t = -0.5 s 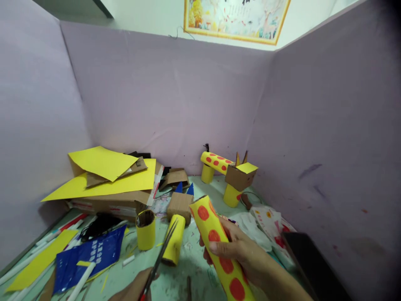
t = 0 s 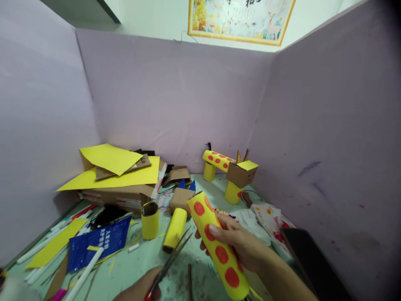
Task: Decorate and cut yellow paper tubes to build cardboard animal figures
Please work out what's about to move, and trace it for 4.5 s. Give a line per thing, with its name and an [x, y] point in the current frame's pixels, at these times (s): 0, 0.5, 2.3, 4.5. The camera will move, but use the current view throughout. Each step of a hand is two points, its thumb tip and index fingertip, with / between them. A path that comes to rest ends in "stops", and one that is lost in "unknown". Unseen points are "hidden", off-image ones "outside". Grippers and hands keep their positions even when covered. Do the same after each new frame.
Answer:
long yellow tube with red dots: [217, 245] [208, 260] [197, 268] [200, 268]
right hand: [208, 230]/[200, 226] [192, 255]/[191, 217] [189, 270]/[185, 266] [191, 268]/[188, 267]

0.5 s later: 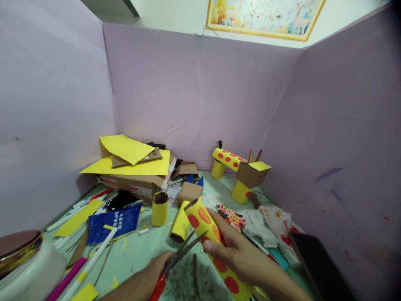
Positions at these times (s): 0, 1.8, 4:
long yellow tube with red dots: [216, 249] [206, 254] [208, 255]
right hand: [202, 241]/[201, 208] [199, 254]/[194, 252] [200, 253]/[196, 253]

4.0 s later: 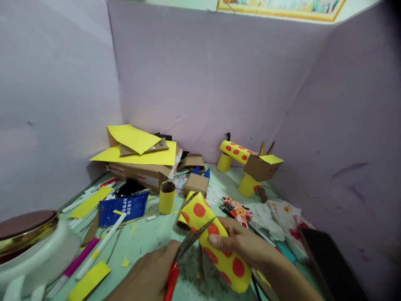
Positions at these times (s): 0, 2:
long yellow tube with red dots: [216, 242] [204, 228]
scissors with red and yellow handles: [177, 259] [164, 244]
left hand: [180, 273]/[182, 252] [173, 259]/[173, 251]
right hand: [209, 240]/[203, 240] [222, 198]/[208, 216]

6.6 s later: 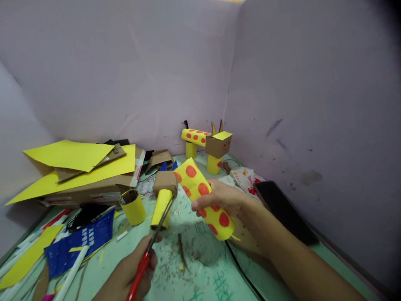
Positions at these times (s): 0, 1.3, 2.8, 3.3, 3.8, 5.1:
long yellow tube with red dots: [204, 199] [179, 268] [189, 220] [190, 224] [188, 228] [186, 235]
scissors with red and yellow handles: hidden [130, 243] hidden [147, 262] [146, 264] hidden
right hand: [193, 208]/[194, 200] [162, 278]/[172, 275] [178, 223]/[183, 218] [174, 237]/[178, 194] [171, 237]/[176, 193] [177, 245]/[183, 242]

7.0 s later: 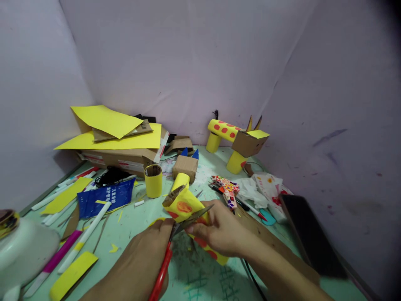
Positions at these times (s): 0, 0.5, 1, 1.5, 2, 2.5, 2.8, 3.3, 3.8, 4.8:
long yellow tube with red dots: [199, 226] [202, 226] [202, 227] [202, 228] [194, 232] [197, 233] [210, 242] [207, 215] [205, 217] [198, 255]
scissors with red and yellow handles: [172, 237] [172, 236] [171, 234] [173, 232] [168, 231] [171, 229] [147, 215] [113, 193] [123, 194] [112, 211]
left hand: [163, 249]/[178, 225] [161, 251]/[174, 246] [154, 252]/[172, 230] [163, 245]/[170, 242] [171, 229]/[171, 216] [172, 227]/[171, 211] unknown
right hand: [186, 232]/[186, 230] [190, 227]/[201, 236] unknown

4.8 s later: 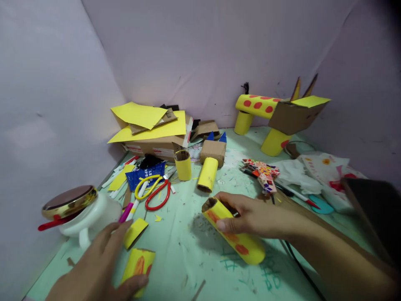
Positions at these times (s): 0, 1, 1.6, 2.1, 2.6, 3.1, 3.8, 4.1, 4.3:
long yellow tube with red dots: [233, 232] [212, 241] stops
short yellow tube piece with red dots: [138, 271] [209, 215] [224, 168] [219, 178] [217, 182] [234, 175] [232, 178] [223, 179] [221, 184]
narrow plain yellow tube ring: [135, 232] [191, 183] [205, 194] [203, 196] [202, 199] [201, 197] [207, 202] stops
left hand: [138, 266]/[128, 225] [204, 194]/[190, 173] [214, 200]/[197, 176] [200, 185]/[196, 189] [217, 206]/[200, 178] [210, 206]/[206, 184] [215, 213]/[215, 188] stops
right hand: [216, 227]/[214, 216] [206, 249]/[198, 187] [238, 160]/[218, 166] [224, 173]/[216, 169] [211, 189]/[221, 180] [224, 185]/[228, 168] [232, 179]/[223, 167] [232, 182]/[222, 165] [224, 192]/[218, 170]

